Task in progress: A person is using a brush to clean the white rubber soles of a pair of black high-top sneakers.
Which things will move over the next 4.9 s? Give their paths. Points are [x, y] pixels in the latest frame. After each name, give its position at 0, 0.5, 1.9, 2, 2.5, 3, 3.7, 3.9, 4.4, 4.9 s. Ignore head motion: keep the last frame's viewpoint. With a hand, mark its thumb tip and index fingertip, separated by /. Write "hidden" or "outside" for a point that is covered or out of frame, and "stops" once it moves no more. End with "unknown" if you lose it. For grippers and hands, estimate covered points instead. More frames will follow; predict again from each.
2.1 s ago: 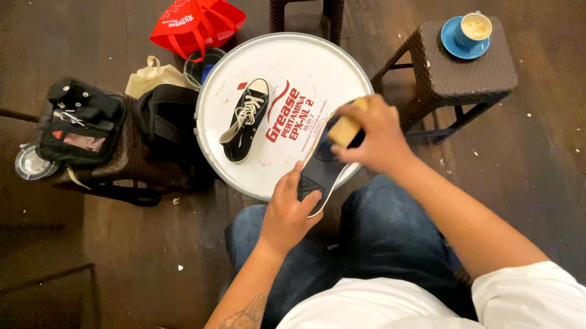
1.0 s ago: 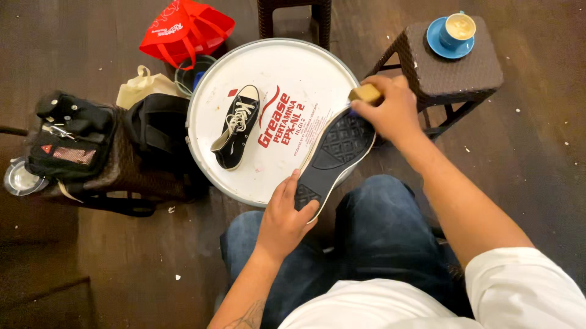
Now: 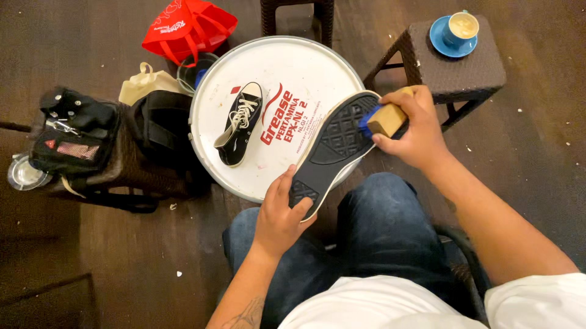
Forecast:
black high-top sneaker: [330, 155] [312, 145] [305, 182] [303, 181] [300, 172] [307, 170] [309, 184] [309, 175] [308, 180] [304, 193]
wooden brush with blue bristles: [386, 119] [364, 132] [326, 174] [320, 183] [309, 194] [313, 191] [327, 167] [312, 199] [315, 200] [319, 181]
left hand: [318, 200]/[307, 200] [311, 194]/[290, 183] [317, 203]/[299, 162] [319, 203]/[294, 160] [317, 204]/[294, 166] [316, 206]/[298, 169] [317, 214]/[296, 172] [314, 213]/[299, 173] [313, 210]/[303, 176] [322, 219]/[305, 180]
right hand: [370, 134]/[384, 97] [343, 157]/[355, 124] [320, 179]/[321, 164] [315, 192]/[314, 170] [304, 203]/[303, 176] [310, 198]/[306, 176] [319, 176]/[321, 162] [308, 199]/[306, 177] [312, 212]/[304, 183] [313, 197]/[308, 175]

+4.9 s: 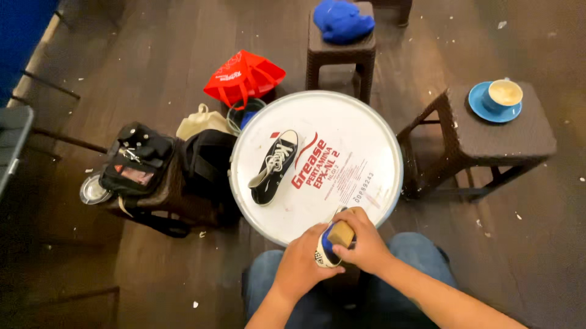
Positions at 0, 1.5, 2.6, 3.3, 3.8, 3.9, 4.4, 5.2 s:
black high-top sneaker: [325, 245] [328, 237] [329, 236] [320, 239] [322, 238] [328, 234] [327, 230] [331, 227]
wooden brush with blue bristles: [341, 234] [349, 219] [351, 214] [335, 234] [341, 225] [353, 213] stops
left hand: [340, 274]/[327, 231] [340, 266]/[321, 223] [339, 262]/[318, 223] [336, 260]/[318, 224] [337, 261]/[315, 222] [336, 260]/[314, 221] [334, 259]/[312, 218] [337, 261]/[318, 224]
right hand: [333, 250]/[331, 226] [341, 229]/[344, 213] [343, 220]/[348, 211] [331, 244]/[330, 223] [333, 235]/[335, 216] [344, 221]/[349, 207] [344, 221]/[354, 208] [340, 229]/[350, 201]

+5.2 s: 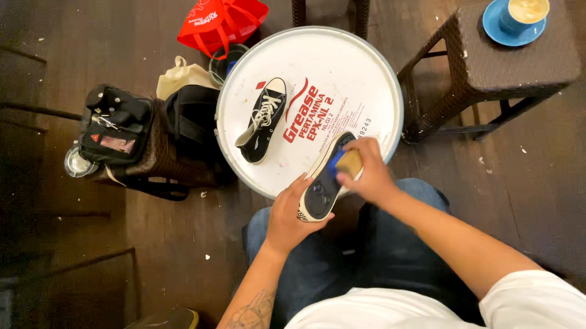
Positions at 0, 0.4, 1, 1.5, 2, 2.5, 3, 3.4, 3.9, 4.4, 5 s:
black high-top sneaker: [323, 181] [325, 194] [328, 188] [325, 196] [328, 198] [331, 190] [330, 195] [328, 191] [327, 192] [323, 196] [329, 188]
wooden brush with blue bristles: [347, 164] [345, 168] [350, 162] [342, 176] [342, 171] [353, 156] [344, 164] [353, 152] [348, 156] [340, 169] [361, 150]
left hand: [331, 214]/[310, 179] [334, 220]/[319, 185] [333, 221]/[323, 186] [328, 220]/[328, 189] [327, 229]/[323, 204] [328, 223]/[323, 195] [327, 227]/[330, 193] [325, 226]/[330, 189] [321, 225]/[329, 190] [319, 226]/[330, 193] [316, 227]/[328, 194]
right hand: [334, 181]/[344, 150] [333, 189]/[343, 152] [340, 179]/[341, 142] [334, 188]/[331, 149] [336, 188]/[329, 157] [341, 169]/[343, 145] [340, 170]/[338, 151] [343, 155]/[351, 144] [339, 160]/[343, 142] [335, 179]/[329, 152] [350, 156]/[353, 138]

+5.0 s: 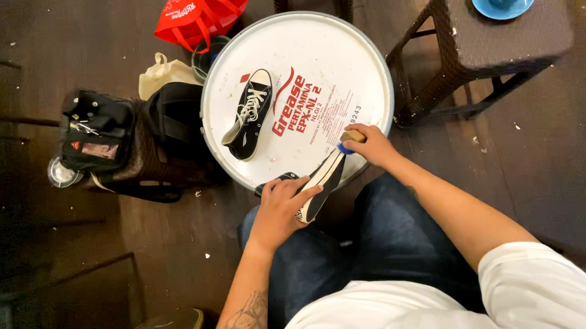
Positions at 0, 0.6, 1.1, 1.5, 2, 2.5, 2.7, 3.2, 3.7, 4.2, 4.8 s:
black high-top sneaker: [320, 181] [307, 190] [299, 187] [301, 188] [303, 189] [309, 185] [306, 186] [300, 188] [300, 185] [304, 188] [311, 177]
wooden brush with blue bristles: [352, 139] [323, 172] [320, 182] [320, 175] [324, 173] [333, 153] [327, 161] [321, 179] [317, 187] [324, 172] [346, 140]
left hand: [310, 222]/[320, 187] [310, 214]/[310, 184] [311, 209]/[303, 177] [310, 208]/[302, 177] [324, 207]/[302, 178] [322, 208]/[301, 177] [321, 205]/[301, 175] [317, 206]/[298, 175] [319, 203]/[300, 174] stops
right hand: [341, 146]/[343, 127] [318, 181]/[315, 150] [313, 195]/[309, 156] [312, 184]/[313, 151] [315, 185]/[315, 153] [324, 168]/[326, 139] [319, 171]/[322, 145] [315, 186]/[314, 156] [310, 196]/[310, 158] [315, 185]/[312, 154] [335, 148]/[341, 133]

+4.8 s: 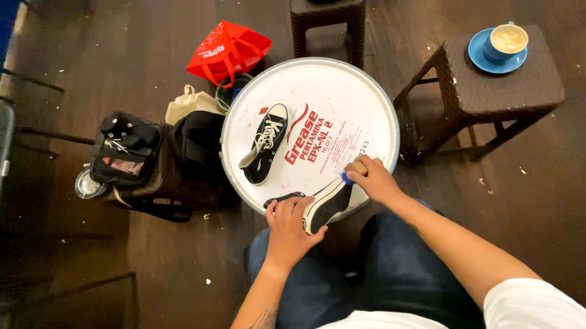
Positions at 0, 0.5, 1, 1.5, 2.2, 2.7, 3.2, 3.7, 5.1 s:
black high-top sneaker: [320, 203] [320, 202] [317, 211] [311, 214] [323, 201] [318, 202] [316, 203] [316, 192] [324, 199]
wooden brush with blue bristles: [354, 171] [355, 170] [338, 187] [329, 207] [347, 184] [341, 189] [336, 195] [339, 194] [345, 177]
left hand: [327, 230]/[313, 200] [325, 229]/[311, 199] [328, 233]/[314, 201] [328, 233]/[314, 200] [331, 229]/[306, 193] [330, 228]/[303, 193] [330, 226]/[306, 195] [325, 222]/[297, 194] [328, 231]/[308, 203]
right hand: [344, 178]/[350, 165] [343, 178]/[352, 164] [334, 193]/[337, 175] [323, 213]/[327, 185] [338, 192]/[342, 177] [333, 196]/[339, 180] [328, 203]/[333, 183] [329, 208]/[339, 178] [341, 176]/[350, 157]

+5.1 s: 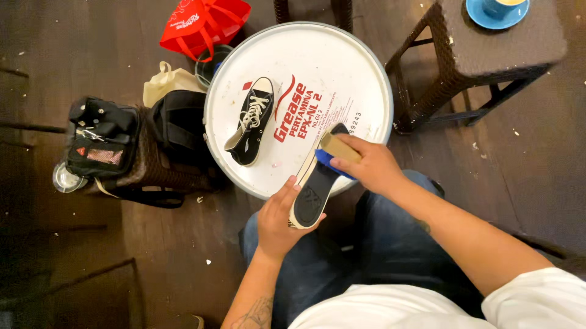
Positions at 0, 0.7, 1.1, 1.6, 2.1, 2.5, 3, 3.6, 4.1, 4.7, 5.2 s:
black high-top sneaker: [317, 178] [328, 177] [323, 177] [315, 190] [311, 194] [308, 192] [311, 186] [306, 186] [297, 185] [306, 179] [309, 177]
wooden brush with blue bristles: [338, 152] [366, 127] [362, 126] [331, 162] [332, 166] [330, 166] [335, 158] [330, 160] [320, 183] [333, 163] [337, 151]
left hand: [323, 211]/[300, 184] [329, 215]/[308, 186] [325, 213]/[305, 183] [325, 211]/[310, 183] [315, 215]/[315, 187] [311, 214]/[307, 190] [310, 213]/[308, 188] [312, 210]/[300, 186] [313, 205]/[293, 182] [313, 206]/[289, 172] [317, 204]/[289, 172]
right hand: [333, 152]/[343, 131] [354, 129]/[364, 115] [348, 136]/[359, 116] [327, 171]/[329, 144] [326, 178]/[324, 153] [327, 179]/[323, 154] [330, 170]/[328, 146] [327, 171]/[328, 148] [316, 196]/[315, 163] [323, 173]/[330, 152] [333, 157]/[338, 144]

